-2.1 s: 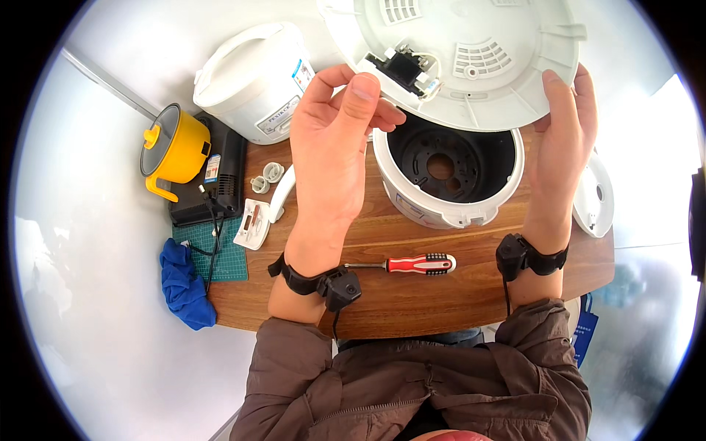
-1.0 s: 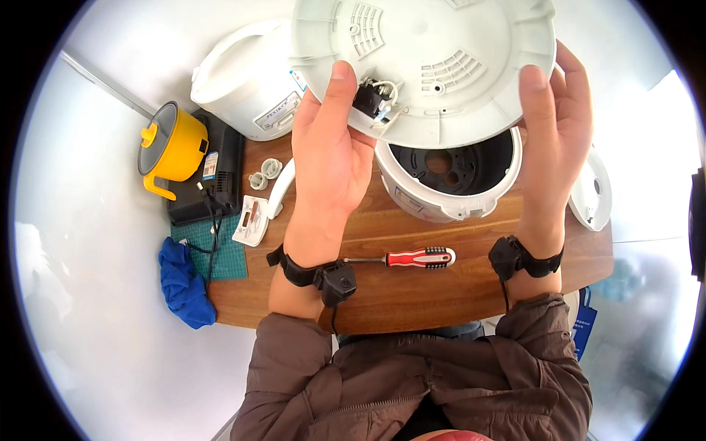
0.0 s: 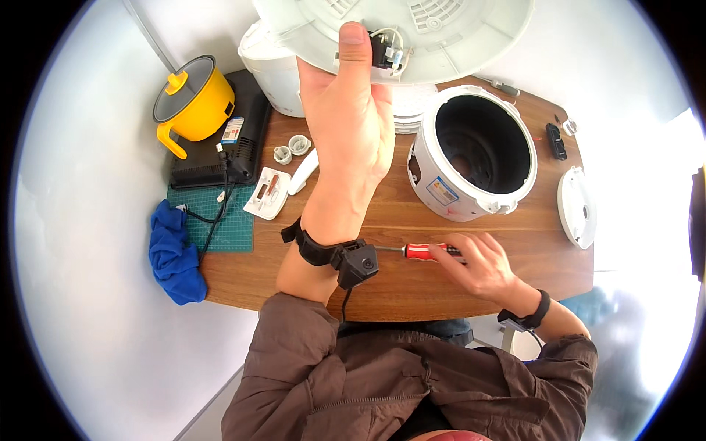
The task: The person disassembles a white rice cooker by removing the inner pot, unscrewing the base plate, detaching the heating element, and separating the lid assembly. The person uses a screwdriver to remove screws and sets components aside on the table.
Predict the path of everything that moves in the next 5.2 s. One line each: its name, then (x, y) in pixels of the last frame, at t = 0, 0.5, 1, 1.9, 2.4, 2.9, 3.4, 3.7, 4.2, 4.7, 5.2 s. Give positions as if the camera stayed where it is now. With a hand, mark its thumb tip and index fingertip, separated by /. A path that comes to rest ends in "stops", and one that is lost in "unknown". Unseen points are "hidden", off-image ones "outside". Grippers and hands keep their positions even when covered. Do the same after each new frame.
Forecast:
white round cooker base cover: (397, 22) outside outside (430, 2) (416, 3) (429, 5) (479, 55) (455, 46) (476, 73) (497, 58) (489, 58)
red and white screwdriver: (417, 251) (529, 103) (501, 95) (510, 103) (506, 105) (503, 99) (586, 80) (602, 88) (586, 77) (598, 90) (595, 95)
left hand: (337, 30)/(332, 2) (306, 33)/(325, 4) (320, 37)/(335, 5) (402, 65)/(361, 5) (401, 69)/(355, 6) (396, 63)/(370, 7) (363, 38)/(379, 75) (344, 31)/(371, 32) (372, 34)/(404, 47) (424, 54)/(413, 40) (410, 57)/(403, 48)
right hand: (453, 261)/(439, 245) (554, 156)/(570, 124) (536, 143)/(543, 106) (546, 150)/(559, 113) (540, 150)/(554, 115) (544, 145)/(552, 110) (586, 116)/(596, 97) (591, 128)/(596, 107) (562, 97)/(556, 81) (566, 92)/(562, 82) (562, 91)/(559, 80)

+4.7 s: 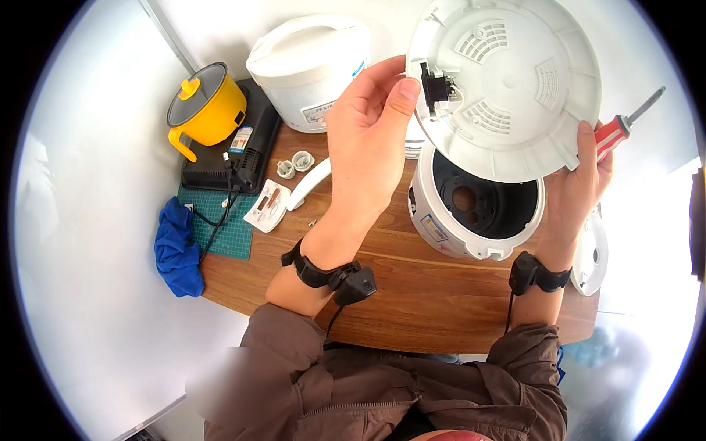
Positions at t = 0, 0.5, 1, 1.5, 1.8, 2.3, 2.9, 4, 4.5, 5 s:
white round cooker base cover: (505, 85) (497, 85) (502, 82) (498, 84) (481, 84) (456, 94) (459, 101) (460, 85) (471, 96) (488, 114)
red and white screwdriver: (620, 127) (616, 133) (619, 131) (619, 148) (593, 177) (550, 226) (531, 253) (483, 137) (479, 133) (492, 143)
left hand: (414, 82)/(408, 64) (403, 83)/(400, 71) (408, 71)/(411, 66) (410, 80)/(410, 80) (428, 94)/(410, 81) (415, 91)/(400, 71) (412, 95)/(408, 70) (330, 77)/(357, 51) (340, 85)/(368, 49) (384, 105)/(389, 68)
right hand: (584, 127)/(581, 114) (579, 126)/(578, 112) (582, 126)/(582, 114) (576, 130)/(584, 119) (552, 140)/(576, 126) (525, 155)/(560, 138) (511, 177)/(559, 150) (499, 170)/(532, 154) (492, 155)/(515, 136) (476, 142)/(511, 144)

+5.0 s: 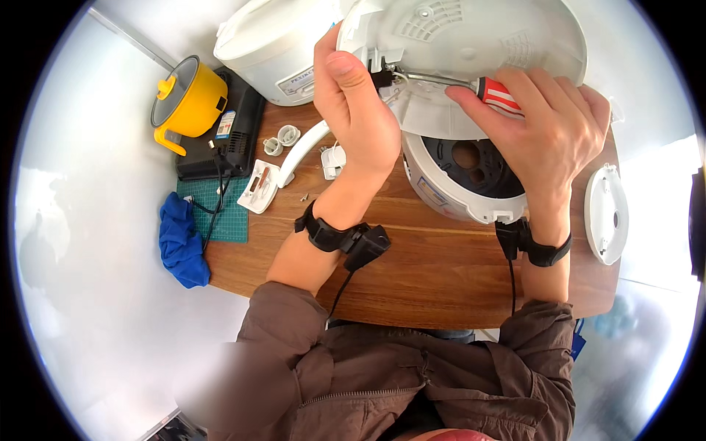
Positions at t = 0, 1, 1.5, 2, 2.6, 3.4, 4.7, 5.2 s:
white round cooker base cover: (469, 53) (464, 44) (484, 57) (480, 64) (497, 53) (482, 67) (499, 50) (504, 53)
red and white screwdriver: (483, 89) (491, 84) (509, 88) (496, 90) (512, 82) (496, 91) (518, 105) (504, 88)
left hand: (331, 59)/(344, 21) (315, 27)/(356, 3) (339, 23)/(357, 5) (348, 47)/(372, 11) (405, 62)/(380, 4) (394, 62)/(359, 15) (392, 50)/(395, 17) (405, 69)/(406, 16)
right hand: (464, 90)/(506, 89) (473, 84)/(514, 85) (490, 95)/(533, 94) (480, 88)/(518, 91) (492, 85)/(533, 87) (482, 94)/(530, 92) (477, 105)/(478, 75) (449, 101)/(448, 83)

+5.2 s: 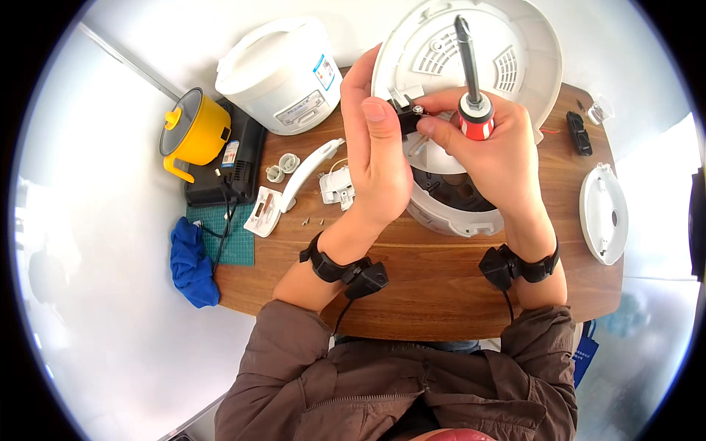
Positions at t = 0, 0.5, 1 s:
white round cooker base cover: (466, 73) (465, 74) (403, 49)
red and white screwdriver: (474, 105) (496, 100) (491, 95)
left hand: (372, 103)/(378, 49) (350, 89)/(363, 49) (301, 84)/(310, 37)
right hand: (423, 124)/(423, 107) (441, 115)/(443, 95) (484, 126)/(496, 109)

